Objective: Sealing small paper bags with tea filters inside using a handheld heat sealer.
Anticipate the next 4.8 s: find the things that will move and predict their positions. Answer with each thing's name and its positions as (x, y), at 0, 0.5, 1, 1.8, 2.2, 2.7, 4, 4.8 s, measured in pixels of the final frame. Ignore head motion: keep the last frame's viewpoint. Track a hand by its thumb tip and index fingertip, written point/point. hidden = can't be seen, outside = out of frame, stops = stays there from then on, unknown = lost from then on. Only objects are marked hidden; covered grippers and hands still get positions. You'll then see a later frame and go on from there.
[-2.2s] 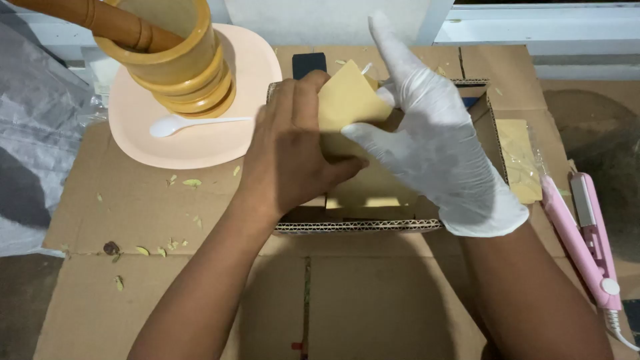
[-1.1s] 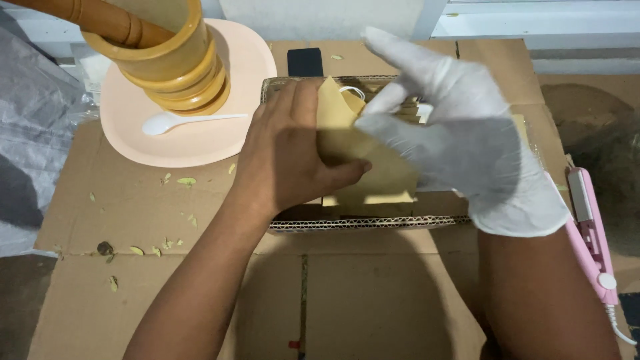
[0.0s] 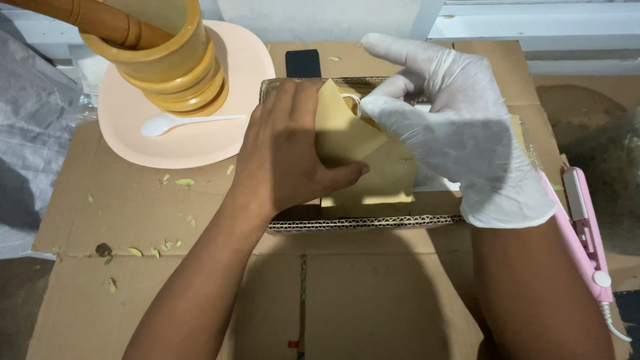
small kraft paper bag: (342, 130) (341, 133) (342, 133) (342, 133) (341, 131) (342, 132) (316, 108) (367, 169)
left hand: (361, 170)/(323, 93) (360, 172)/(328, 89) (363, 174)/(327, 106) (367, 173)/(329, 96) (365, 174)/(328, 100) (365, 173)/(327, 96) (334, 138)/(306, 85) (332, 169)/(331, 136)
right hand: (374, 100)/(364, 40) (380, 109)/(362, 38) (384, 114)/(369, 35) (375, 152)/(351, 72) (373, 138)/(361, 48) (376, 143)/(362, 53) (365, 83)/(364, 67) (382, 147)/(376, 115)

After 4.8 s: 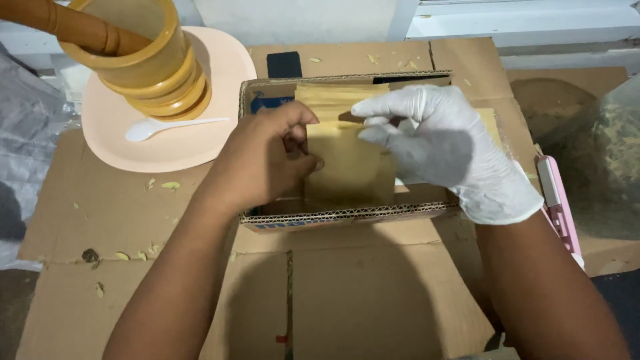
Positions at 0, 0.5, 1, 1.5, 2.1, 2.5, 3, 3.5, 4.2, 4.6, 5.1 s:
pink handheld heat sealer: (559, 210) (559, 210) (559, 210) (559, 210) (559, 210) (559, 210) (592, 209) (624, 209) (593, 202) (602, 155) (395, 105)
left hand: (316, 164)/(312, 132) (317, 188)/(318, 157) (309, 174)/(300, 143) (318, 172)/(307, 140) (327, 170)/(317, 140) (375, 191)/(383, 115) (500, 229)/(504, 142) (556, 257)/(586, 189) (521, 250)/(577, 188) (519, 179)/(567, 148) (344, 150)/(327, 108)
right hand: (361, 141)/(355, 110) (362, 169)/(353, 125) (370, 151)/(366, 104) (368, 145)/(374, 94) (371, 133)/(372, 100) (396, 153)/(399, 119) (496, 178)/(521, 135) (599, 213)/(603, 183) (575, 217)/(610, 226) (588, 196)/(639, 120) (396, 145)/(385, 120)

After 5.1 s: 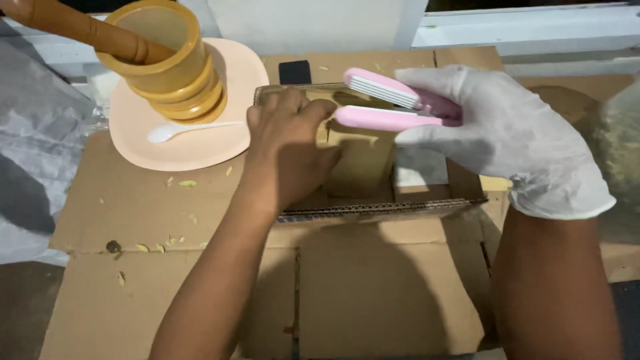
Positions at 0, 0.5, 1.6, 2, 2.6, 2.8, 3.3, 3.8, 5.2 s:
small kraft paper bag: (358, 160) (353, 153) (344, 153) (345, 154) (345, 151) (345, 152) (343, 153) (346, 156) (341, 149)
pink handheld heat sealer: (396, 104) (377, 118) (360, 120) (360, 121) (367, 122) (363, 119) (360, 120) (359, 121) (354, 125)
left hand: (350, 147)/(334, 108) (326, 134)/(322, 144) (332, 144)/(325, 146) (333, 145)/(324, 146) (333, 148)/(324, 143) (332, 148)/(323, 147) (334, 147)/(321, 147) (342, 157)/(326, 146) (338, 166)/(319, 86)
right hand: (398, 141)/(388, 118) (397, 138)/(373, 139) (375, 133)/(351, 125) (373, 131)/(370, 135) (381, 137)/(360, 106) (378, 135)/(355, 114) (366, 131)/(357, 117) (368, 129)/(377, 139) (359, 129)/(361, 140)

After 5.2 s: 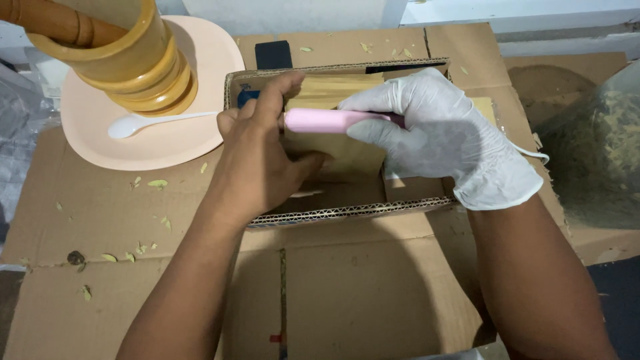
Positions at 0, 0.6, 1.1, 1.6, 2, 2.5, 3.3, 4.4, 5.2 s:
small kraft paper bag: (328, 148) (330, 144) (330, 144) (329, 142) (328, 142) (330, 145) (334, 170) (338, 163) (337, 153)
pink handheld heat sealer: (342, 121) (344, 117) (344, 120) (344, 116) (343, 118) (345, 123) (338, 135) (344, 134) (346, 128)
left hand: (326, 166)/(302, 76) (327, 161)/(308, 105) (327, 162)/(306, 116) (327, 160)/(304, 113) (326, 160)/(304, 115) (339, 161)/(316, 121) (344, 159)/(318, 131) (334, 159)/(326, 119) (329, 160)/(319, 115)
right hand: (348, 125)/(350, 138) (346, 120)/(338, 126) (349, 123)/(340, 130) (345, 116)/(336, 123) (345, 118)/(335, 122) (345, 125)/(336, 130) (336, 139)/(333, 142) (349, 138)/(332, 140) (349, 131)/(336, 131)

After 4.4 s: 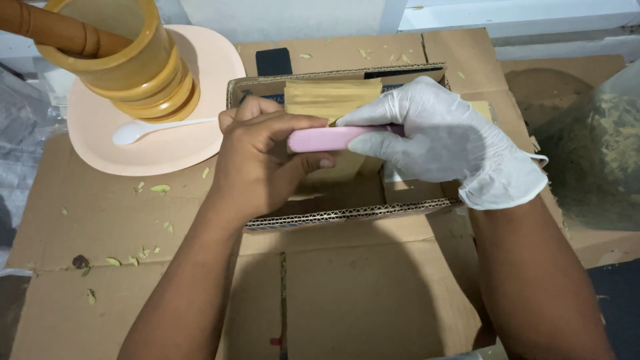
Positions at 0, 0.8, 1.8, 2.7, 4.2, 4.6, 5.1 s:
small kraft paper bag: (338, 166) (337, 156) (335, 151) stops
pink handheld heat sealer: (343, 138) (345, 132) (346, 124) stops
left hand: (334, 162)/(325, 124) (329, 163)/(319, 120) (329, 159)/(313, 110) (325, 153)/(307, 114) (326, 157)/(308, 119) stops
right hand: (348, 142)/(331, 144) (348, 135)/(335, 135) (353, 127)/(335, 127) (346, 129)/(335, 121) (347, 129)/(333, 121) (345, 128)/(336, 124) (347, 129)/(335, 127)

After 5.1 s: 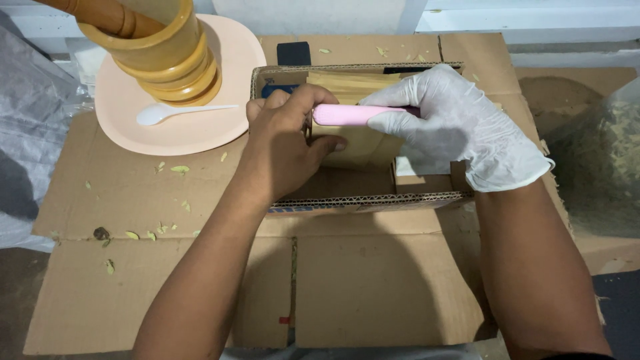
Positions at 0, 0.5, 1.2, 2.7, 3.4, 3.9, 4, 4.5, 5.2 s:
pink handheld heat sealer: (365, 115) (365, 115) (366, 116) (378, 102) (387, 92) (387, 93) (388, 92) (413, 89) (568, 127)
left hand: (343, 145)/(333, 110) (344, 144)/(333, 110) (343, 146)/(332, 111) (344, 141)/(327, 93) (344, 143)/(330, 97) (347, 139)/(331, 95) (348, 138)/(331, 94) (350, 138)/(334, 69) (538, 150)/(555, 88)
right hand: (368, 117)/(356, 115) (366, 120)/(357, 115) (371, 120)/(357, 115) (385, 119)/(367, 91) (387, 117)/(378, 76) (389, 118)/(379, 79) (389, 117)/(378, 80) (416, 117)/(403, 73) (548, 152)/(563, 110)

